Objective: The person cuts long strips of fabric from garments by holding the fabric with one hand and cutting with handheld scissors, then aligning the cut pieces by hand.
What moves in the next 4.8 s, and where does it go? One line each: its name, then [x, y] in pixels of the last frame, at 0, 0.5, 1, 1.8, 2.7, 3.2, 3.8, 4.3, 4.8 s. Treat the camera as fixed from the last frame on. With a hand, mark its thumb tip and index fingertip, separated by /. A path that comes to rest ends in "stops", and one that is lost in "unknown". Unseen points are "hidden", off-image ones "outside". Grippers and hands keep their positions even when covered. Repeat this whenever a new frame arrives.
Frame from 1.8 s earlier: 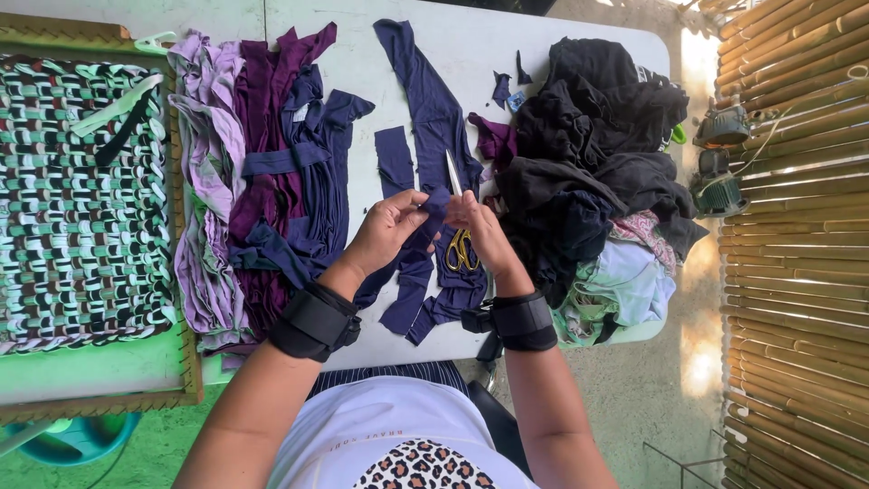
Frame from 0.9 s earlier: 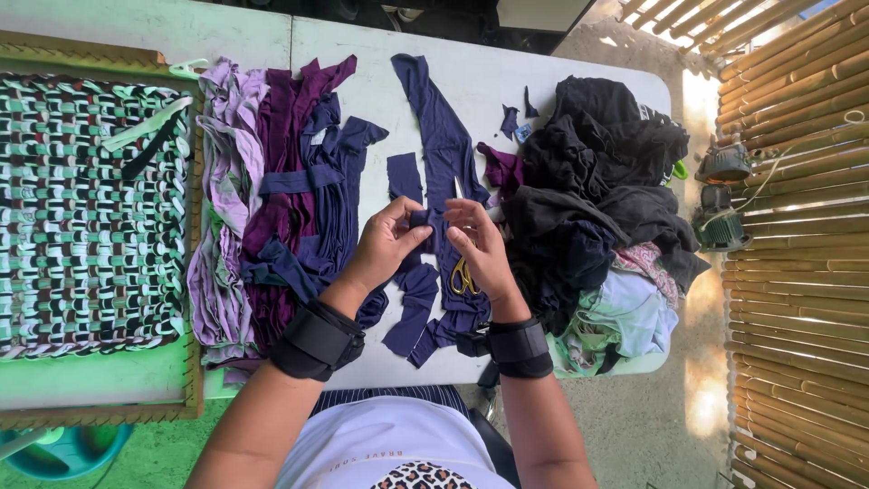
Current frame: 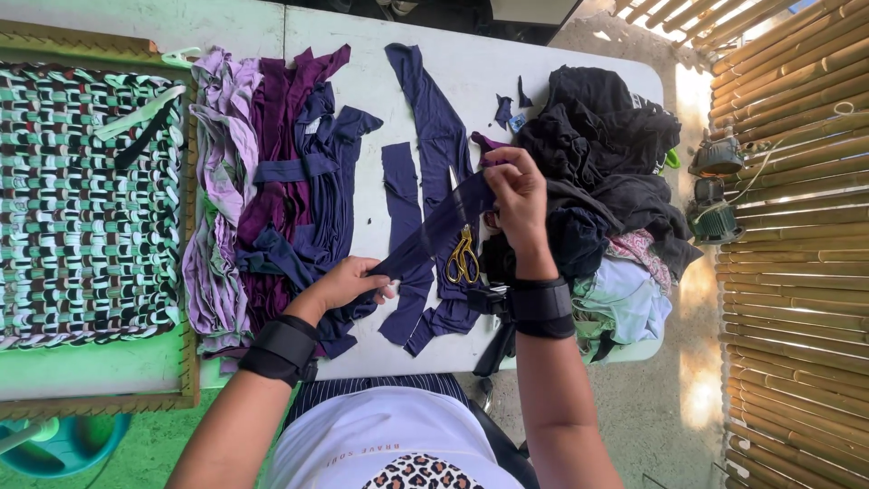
gold-handled scissors: [462, 238] [462, 238] [462, 238] [462, 238] [462, 238] [471, 212] [478, 204] [464, 164] [463, 163]
long navy fabric strip: [421, 242] [406, 248] [414, 238] [414, 247] [394, 251] [393, 242] [402, 208] [394, 215] [394, 221]
left hand: [388, 280]/[393, 284] [372, 289]/[371, 276] [434, 214]/[437, 196] [386, 296]/[389, 294] [415, 218]/[416, 217] [409, 195]/[409, 195] [436, 142]/[443, 150] [429, 153]/[432, 161] [427, 159]/[425, 172]
right hand: [484, 172]/[489, 159] [488, 199]/[474, 182] [464, 202]/[462, 156] [507, 169]/[502, 166] [462, 206]/[458, 210] [463, 265]/[469, 249] [463, 268]/[473, 245] [440, 256]/[455, 217] [436, 253]/[455, 212]

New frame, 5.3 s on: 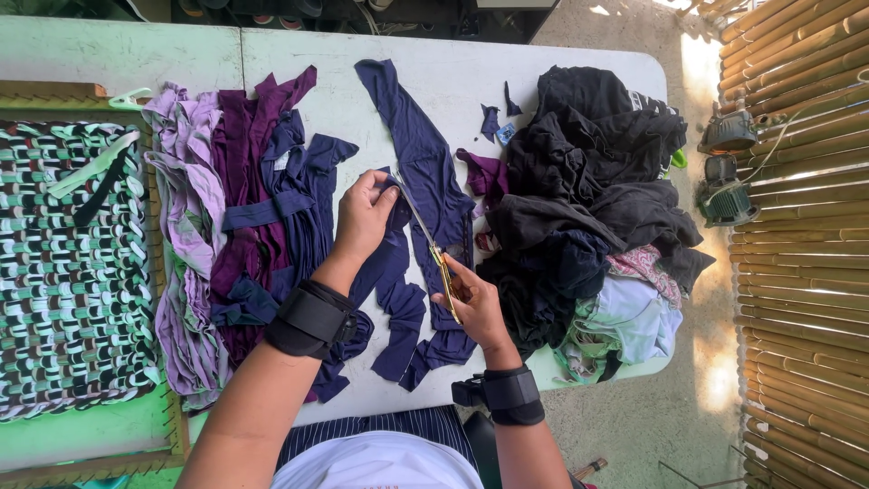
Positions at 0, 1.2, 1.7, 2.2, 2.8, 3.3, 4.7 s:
gold-handled scissors: [433, 247] [434, 247] [452, 246] [465, 255] [461, 257] [461, 252] [413, 194]
long navy fabric strip: [373, 268] [379, 275] [364, 290] [320, 320] [335, 338] stops
shorter navy fabric strip: [399, 292] [399, 292] [399, 292] [399, 292] [400, 277] [398, 269] [391, 310]
left hand: [396, 186]/[392, 185] [404, 195]/[401, 195] [384, 207]/[381, 207] [306, 299]/[297, 295] [396, 187]/[387, 190] [390, 177]/[390, 178] [382, 330]/[378, 298]
right hand: [434, 298]/[445, 253] [431, 297]/[443, 254] [446, 287]/[459, 253] [459, 289]/[474, 256] [462, 297]/[467, 263] [462, 298]/[467, 264] [418, 251]/[430, 189]

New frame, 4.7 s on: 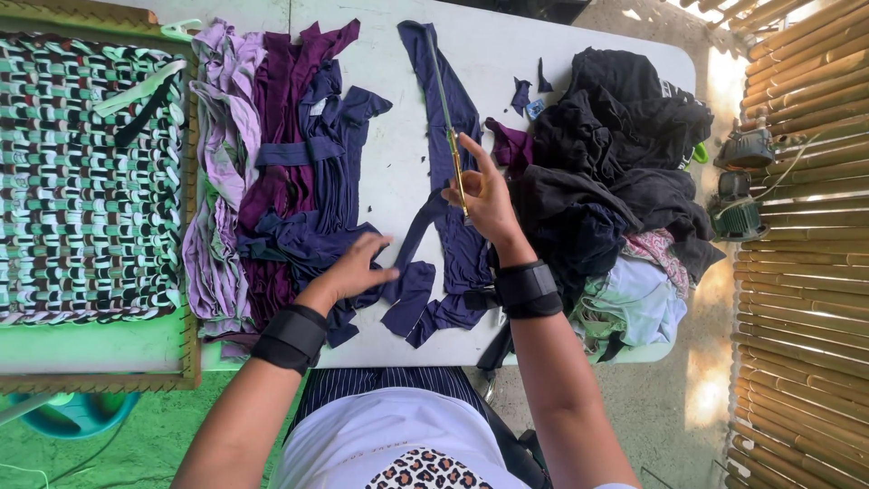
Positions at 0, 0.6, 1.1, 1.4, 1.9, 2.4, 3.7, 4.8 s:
gold-handled scissors: [449, 132] [461, 132] [459, 229] [453, 225] [449, 222] [453, 225] [489, 210] [474, 209]
shorter navy fabric strip: [410, 251] [420, 245] [426, 241] [424, 243] [420, 244] [422, 243] [424, 238] [412, 261]
left hand: [396, 276]/[395, 248] [445, 197]/[442, 189] [427, 167]/[434, 167] [418, 171]/[418, 172] [412, 171]/[412, 169] [413, 176]/[411, 166] [420, 171]/[417, 166] [390, 207]/[388, 214]
right hand: [444, 194]/[463, 135] [451, 196]/[476, 134] [463, 281]/[468, 233] [455, 281]/[463, 229] [451, 274]/[461, 226] [454, 277]/[466, 231] [483, 244]/[493, 209] [405, 223]/[407, 213]

